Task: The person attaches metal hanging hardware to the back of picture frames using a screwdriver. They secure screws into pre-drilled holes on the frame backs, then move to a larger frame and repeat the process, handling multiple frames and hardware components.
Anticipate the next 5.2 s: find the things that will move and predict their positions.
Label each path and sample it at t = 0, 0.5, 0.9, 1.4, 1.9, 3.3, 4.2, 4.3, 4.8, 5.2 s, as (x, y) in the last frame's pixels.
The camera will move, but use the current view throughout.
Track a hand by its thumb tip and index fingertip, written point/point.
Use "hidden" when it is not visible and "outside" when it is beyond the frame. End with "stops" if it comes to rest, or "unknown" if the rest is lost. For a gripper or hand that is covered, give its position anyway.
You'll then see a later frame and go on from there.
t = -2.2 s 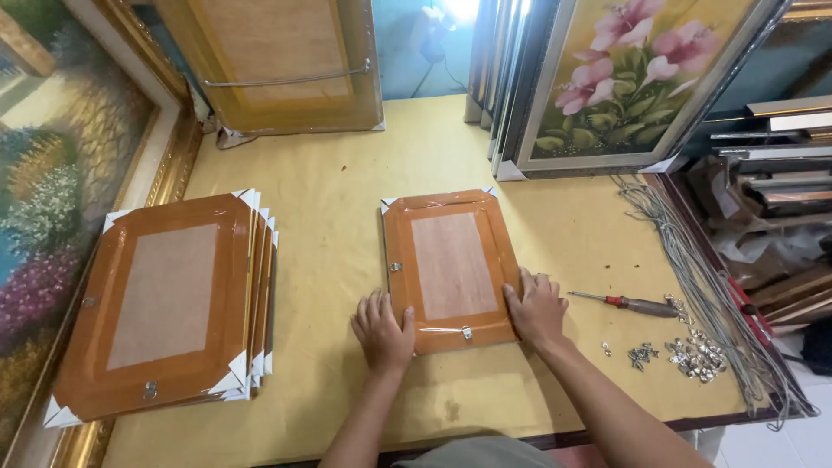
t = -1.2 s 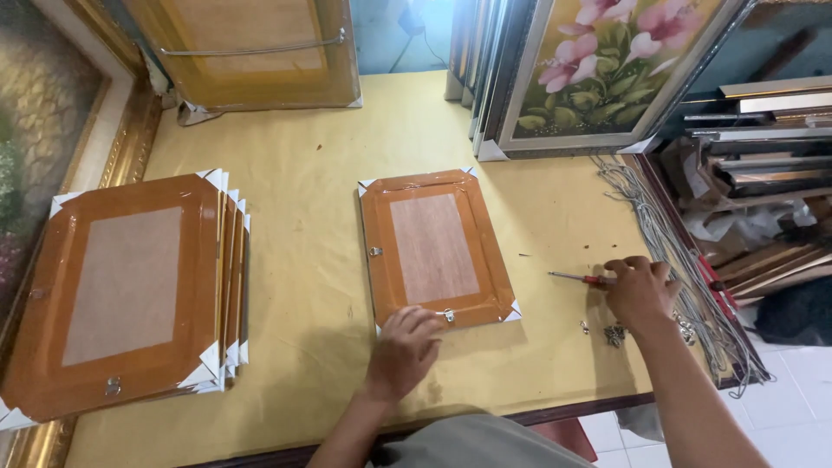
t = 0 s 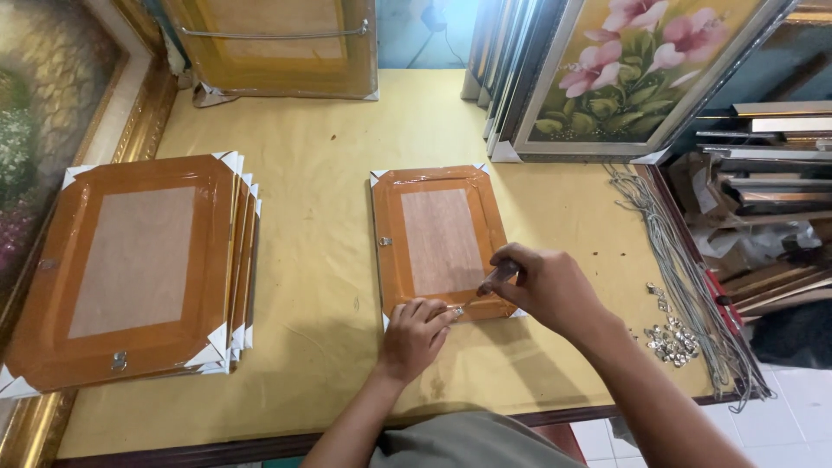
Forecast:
screwdriver with red collar: (495, 279) (484, 287) (482, 287) (476, 293) stops
right hand: (495, 288)/(496, 268) (483, 293)/(483, 275) (479, 292)/(483, 275) (485, 284)/(478, 293) (449, 288)/(497, 278) (481, 306)/(449, 293) (477, 315)/(460, 253) (481, 298)/(477, 282) (492, 304)/(472, 303) (472, 280)/(469, 255)

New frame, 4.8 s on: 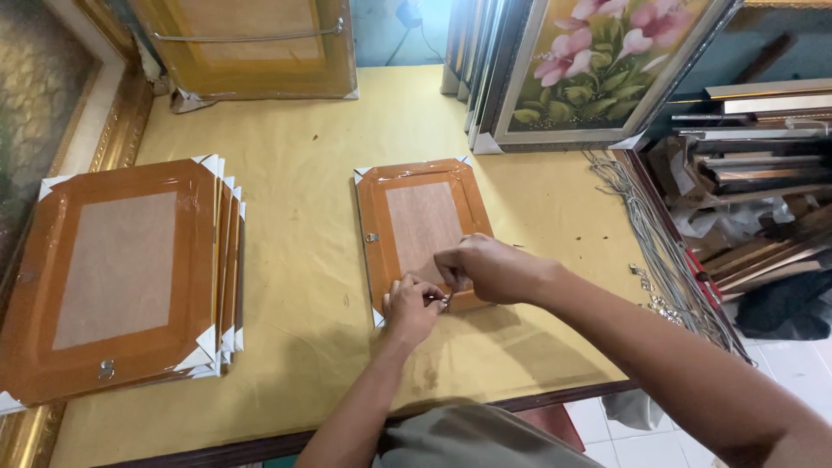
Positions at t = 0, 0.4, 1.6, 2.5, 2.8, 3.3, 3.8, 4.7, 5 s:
screwdriver with red collar: (459, 285) (460, 284) (461, 286) (461, 286) (461, 286) (524, 248) (533, 284) (541, 274) (541, 274)
small metal ring hanger: (443, 300) (443, 301) (444, 300) (444, 301) (445, 301) (447, 299) (456, 280) (566, 293) (615, 303)
left hand: (442, 304)/(442, 300) (442, 306)/(441, 301) (440, 306)/(440, 301) (442, 306)/(441, 301) (441, 306)/(440, 301) (442, 305)/(441, 301) (455, 285)/(449, 282) (559, 301)/(555, 301) (585, 307)/(585, 305)
right hand: (478, 289)/(458, 288) (458, 268)/(454, 243) (454, 320)/(432, 224) (460, 270)/(468, 260) (475, 278)/(475, 289) (545, 265)/(561, 258) (534, 307)/(544, 310) (575, 296)/(571, 291) (622, 308)/(617, 306)

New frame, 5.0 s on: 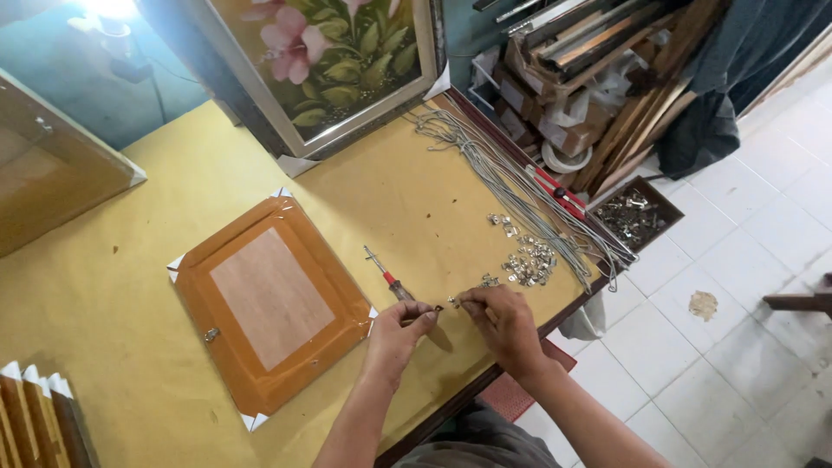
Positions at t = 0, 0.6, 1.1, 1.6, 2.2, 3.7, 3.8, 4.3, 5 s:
small gold picture frame with brown taped back: (270, 300) (270, 300) (270, 300) (270, 300) (270, 300) (249, 319) (243, 316) (201, 338) (201, 338)
screwdriver with red collar: (395, 286) (395, 286) (395, 286) (395, 286) (395, 286) (311, 331) (304, 330) (286, 322) (282, 324)
small metal ring hanger: (452, 302) (458, 298) (498, 284) (506, 214) (491, 214) hidden hidden hidden hidden
left hand: (432, 314)/(432, 313) (458, 308)/(458, 302) (493, 293)/(492, 284) (474, 257)/(475, 246) (427, 276)/(427, 265) (287, 381)/(267, 356) (281, 377)/(263, 354) (276, 392)/(273, 366) (277, 392)/(273, 366)
right hand: (463, 302)/(460, 300) (515, 285)/(514, 277) (502, 298)/(499, 284) (513, 219)/(512, 217) (498, 215)/(492, 213) (315, 343)/(318, 319) (298, 341)/(307, 315) (259, 338)/(264, 316) (257, 339)/(257, 318)

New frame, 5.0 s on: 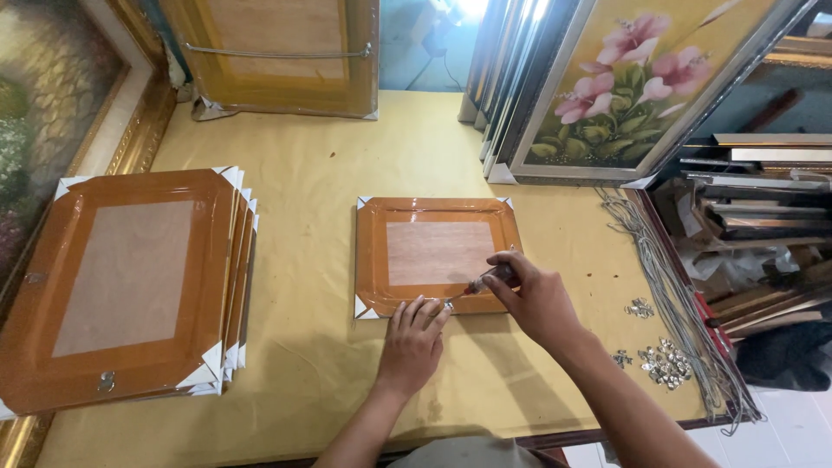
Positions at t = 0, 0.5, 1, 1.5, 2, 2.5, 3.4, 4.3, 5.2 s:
screwdriver with red collar: (484, 282) (482, 282) (467, 284) (463, 280) (463, 285) (465, 285) (471, 281) (470, 287) (466, 292)
left hand: (437, 331)/(449, 310) (438, 333)/(449, 310) (437, 333)/(450, 309) (436, 332)/(448, 309) (445, 309)/(442, 301) (440, 305)/(442, 299) stops
right hand: (489, 280)/(493, 266) (484, 281)/(489, 266) (460, 270)/(490, 275) (487, 286)/(429, 264) (464, 278)/(463, 253) (453, 288)/(480, 218) (477, 266)/(484, 260) (481, 279)/(480, 266) (481, 295)/(477, 288)

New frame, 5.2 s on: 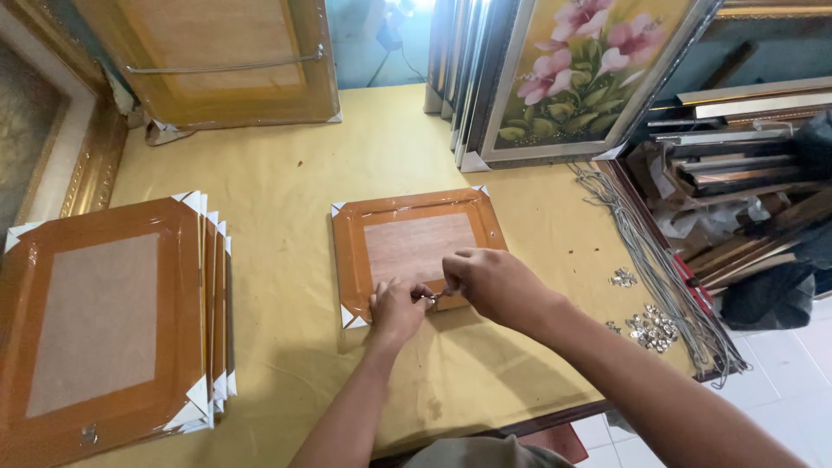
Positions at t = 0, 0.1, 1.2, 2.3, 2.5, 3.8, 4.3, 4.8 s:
screwdriver with red collar: (451, 290) (452, 289) (450, 285) (447, 287) (453, 283) (550, 293) (535, 295) (535, 295)
small metal ring hanger: (432, 299) (430, 298) (429, 301) (430, 300) (428, 299) (534, 278) (594, 296) (612, 302)
left hand: (427, 303)/(428, 296) (427, 302)/(428, 296) (427, 303)/(429, 298) (427, 302)/(429, 297) (427, 303)/(429, 298) (533, 283)/(530, 278) (599, 285)/(602, 296) (605, 304)/(610, 300)
right hand: (468, 290)/(462, 284) (464, 294)/(460, 297) (437, 279)/(463, 266) (466, 284)/(457, 291) (431, 304)/(435, 225) (585, 291)/(559, 285) (606, 293)/(588, 289) (666, 308)/(657, 308)

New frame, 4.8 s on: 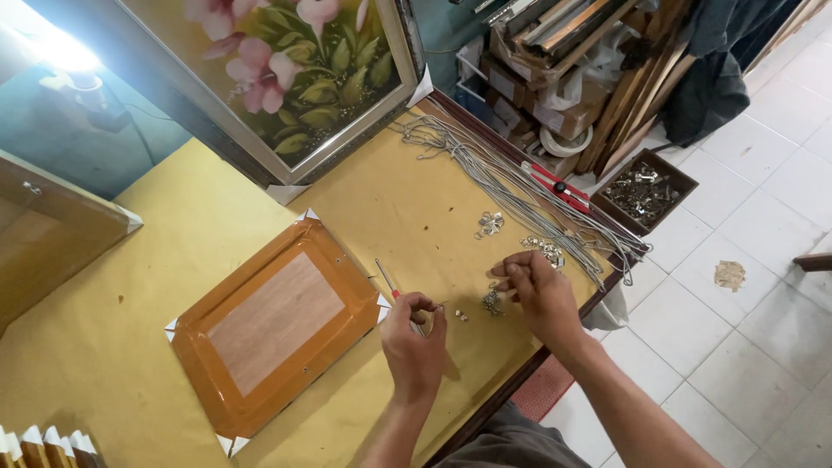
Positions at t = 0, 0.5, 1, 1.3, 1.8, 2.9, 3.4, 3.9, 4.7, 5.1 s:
small gold picture frame with brown taped back: (276, 324) (276, 324) (276, 324) (276, 324) (276, 324) (245, 332) (251, 321) (287, 286) (277, 117) (280, 113)
small metal ring hanger: (438, 308) (453, 306) (473, 308) (492, 253) hidden hidden hidden hidden hidden hidden
left hand: (436, 311)/(433, 309) (450, 309)/(447, 305) (470, 316)/(465, 310) (441, 321)/(434, 305) (364, 350)/(398, 382) outside outside/(54, 465) (143, 396)/(121, 355) (203, 166)/(176, 154) (226, 160)/(194, 152)
right hand: (511, 267)/(505, 270) (516, 275)/(503, 270) (480, 313)/(479, 307) (494, 257)/(493, 251) (443, 285)/(436, 272) (234, 466)/(200, 428) (242, 374)/(245, 340) (326, 266)/(314, 258) (313, 19)/(321, 9) (307, 58)/(316, 9)

